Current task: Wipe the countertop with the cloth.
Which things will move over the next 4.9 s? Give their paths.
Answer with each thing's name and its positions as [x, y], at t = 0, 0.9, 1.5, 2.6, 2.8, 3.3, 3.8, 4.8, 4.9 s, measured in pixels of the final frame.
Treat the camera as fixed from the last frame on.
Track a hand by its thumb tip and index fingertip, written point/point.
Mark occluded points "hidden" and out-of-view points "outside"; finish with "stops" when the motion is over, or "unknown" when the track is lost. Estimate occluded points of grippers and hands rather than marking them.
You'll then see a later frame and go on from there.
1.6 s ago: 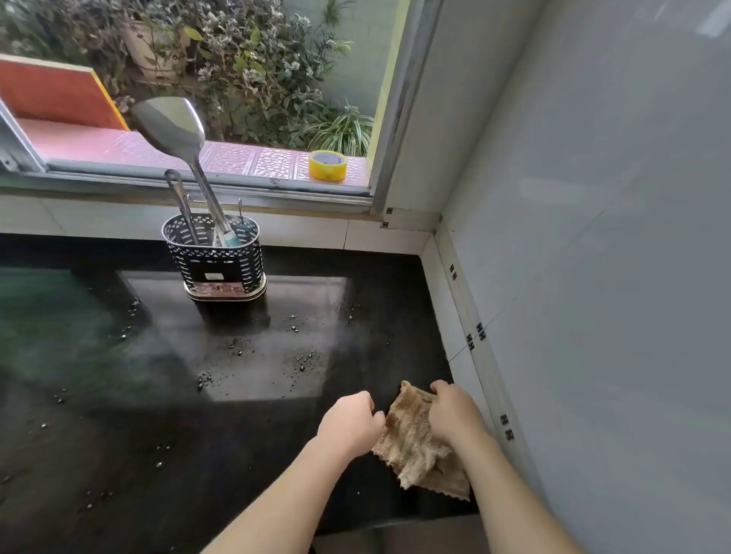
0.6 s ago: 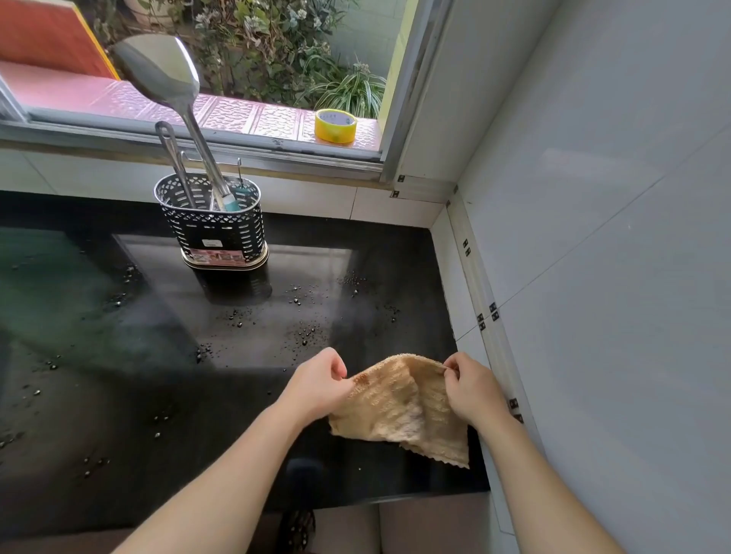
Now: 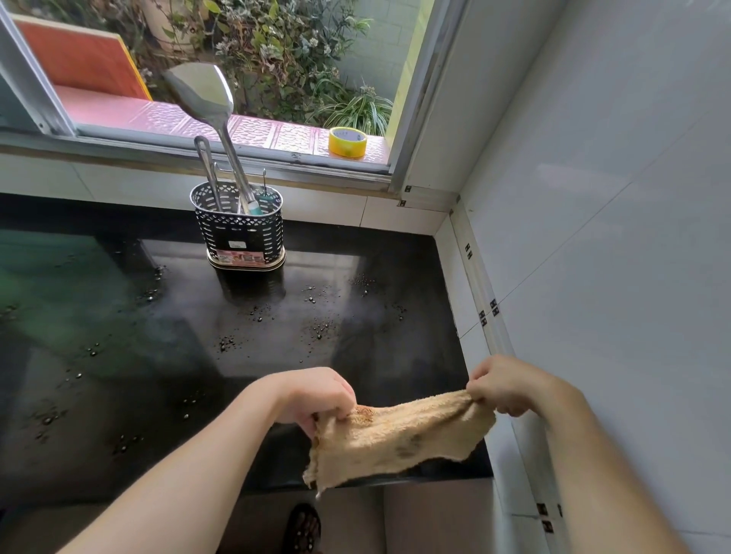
beige cleaning cloth: [397, 436] [398, 409] [402, 429] [393, 296] [390, 272] [388, 255] [393, 281] [390, 440] [377, 444]
left hand: [336, 411]/[348, 419] [384, 431]/[374, 400] [392, 436]/[380, 415] [391, 296]/[378, 280] [388, 268]/[377, 254] [385, 247]/[378, 231] [392, 275]/[382, 257] [385, 444]/[375, 415] [370, 448]/[361, 417]
right hand: [481, 389]/[481, 401] [420, 398]/[434, 376] [428, 405]/[442, 392] [402, 279]/[427, 271] [400, 257]/[425, 249] [397, 244]/[422, 234] [401, 269]/[424, 258] [399, 419]/[434, 407] [383, 422]/[421, 408]

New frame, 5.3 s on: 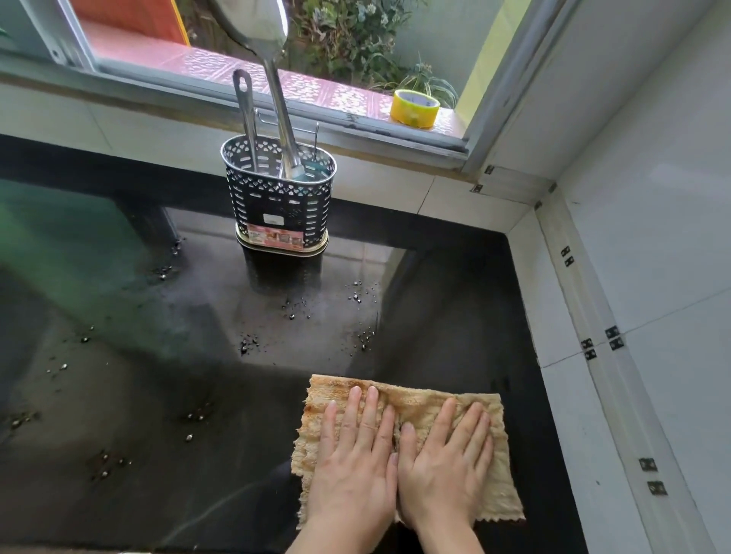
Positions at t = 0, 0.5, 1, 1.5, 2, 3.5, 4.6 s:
beige cleaning cloth: [400, 452] [398, 317] [399, 246] [399, 242] [396, 326] [288, 428] [302, 298]
left hand: [389, 458]/[377, 420] [395, 306]/[386, 274] [393, 236]/[386, 213] [393, 232]/[387, 211] [391, 317]/[384, 284] [273, 430]/[274, 392] [290, 290]/[289, 269]
right hand: [410, 419]/[453, 410] [410, 295]/[451, 284] [408, 231]/[444, 224] [407, 227]/[443, 219] [405, 305]/[443, 292] [295, 400]/[354, 376] [309, 272]/[346, 258]

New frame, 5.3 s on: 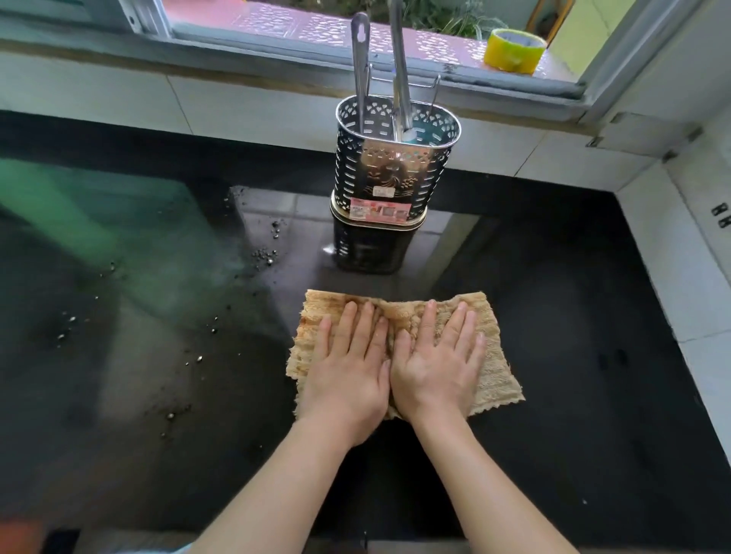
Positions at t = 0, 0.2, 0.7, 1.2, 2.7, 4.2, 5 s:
beige cleaning cloth: [396, 356] [391, 399] [391, 429] [392, 430] [229, 453] [254, 181] [252, 189]
left hand: [387, 352]/[378, 307] [382, 397]/[373, 345] [374, 435]/[364, 390] [375, 433]/[364, 383] [204, 456]/[216, 407] [238, 165]/[238, 153] [244, 175]/[235, 152]
right hand: [407, 329]/[438, 298] [403, 371]/[434, 335] [397, 402]/[429, 372] [398, 402]/[427, 366] [242, 419]/[306, 400] [271, 170]/[309, 151] [264, 177]/[302, 159]

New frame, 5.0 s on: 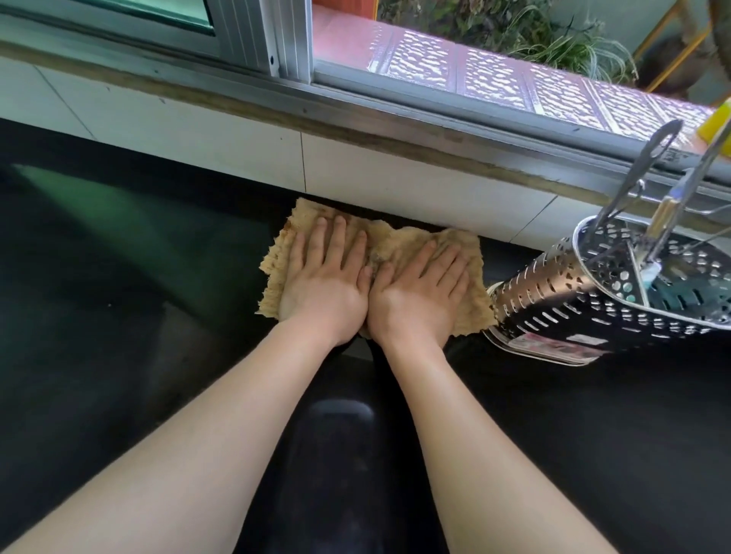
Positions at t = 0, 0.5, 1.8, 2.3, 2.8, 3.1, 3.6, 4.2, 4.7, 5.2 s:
beige cleaning cloth: [373, 276] [347, 420] outside [222, 478] [277, 296] [292, 240] [288, 246] [195, 465] outside outside
left hand: [371, 263]/[357, 224] [336, 412]/[323, 346] outside [207, 450]/[198, 383] [263, 269]/[248, 230] [278, 214]/[261, 179] [270, 222]/[258, 189] [176, 438]/[165, 369] outside/[95, 529] outside
right hand: [392, 264]/[439, 242] [366, 407]/[429, 372] outside [244, 449]/[328, 423] [295, 276]/[360, 263] [305, 220]/[366, 209] [297, 225]/[356, 211] [214, 440]/[291, 403] outside outside

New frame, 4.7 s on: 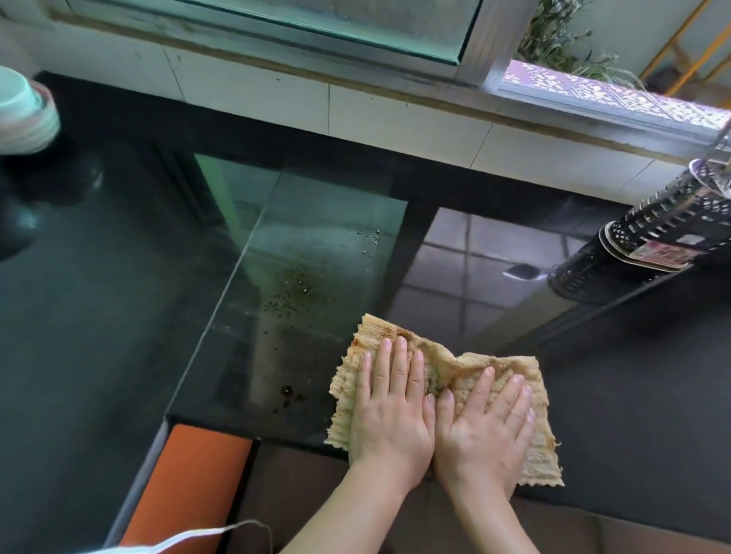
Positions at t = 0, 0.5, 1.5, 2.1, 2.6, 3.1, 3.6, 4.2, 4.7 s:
beige cleaning cloth: [440, 411] [374, 409] [392, 240] [399, 184] [381, 182] [361, 242] [339, 359] [288, 391] [304, 315]
left hand: [426, 395]/[407, 354] [356, 395]/[342, 355] [386, 220]/[370, 196] [390, 161]/[377, 144] [375, 163]/[363, 147] [351, 224]/[338, 199] [328, 341]/[318, 300] [270, 379]/[259, 344] [290, 299]/[276, 274]
right hand: [450, 394]/[493, 374] [379, 389]/[428, 376] [403, 226]/[443, 220] [407, 167]/[444, 163] [387, 169]/[424, 160] [367, 226]/[403, 212] [354, 343]/[396, 317] [297, 371]/[349, 348] [317, 293]/[364, 276]

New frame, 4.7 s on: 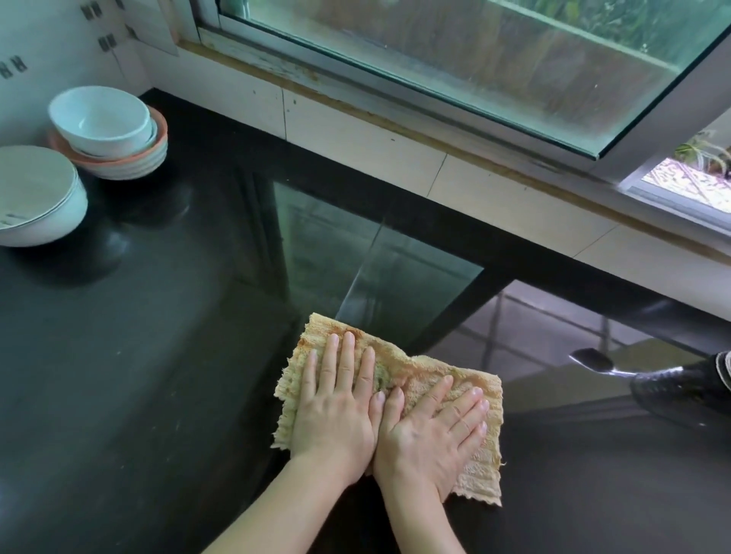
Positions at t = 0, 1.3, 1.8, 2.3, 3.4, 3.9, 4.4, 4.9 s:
beige cleaning cloth: [388, 411] [361, 233] [347, 227] [387, 242] [622, 336] [644, 362] [580, 355] [421, 299]
left hand: [377, 392]/[360, 352] [349, 228]/[327, 211] [341, 226]/[315, 207] [389, 236]/[353, 220] [625, 332]/[589, 304] [636, 354]/[603, 323] [567, 347]/[530, 318] [404, 296]/[368, 273]
right hand: [407, 390]/[458, 377] [354, 212]/[365, 185] [343, 201]/[345, 182] [385, 221]/[376, 194] [621, 313]/[608, 282] [647, 337]/[649, 307] [580, 326]/[594, 295] [411, 271]/[429, 236]

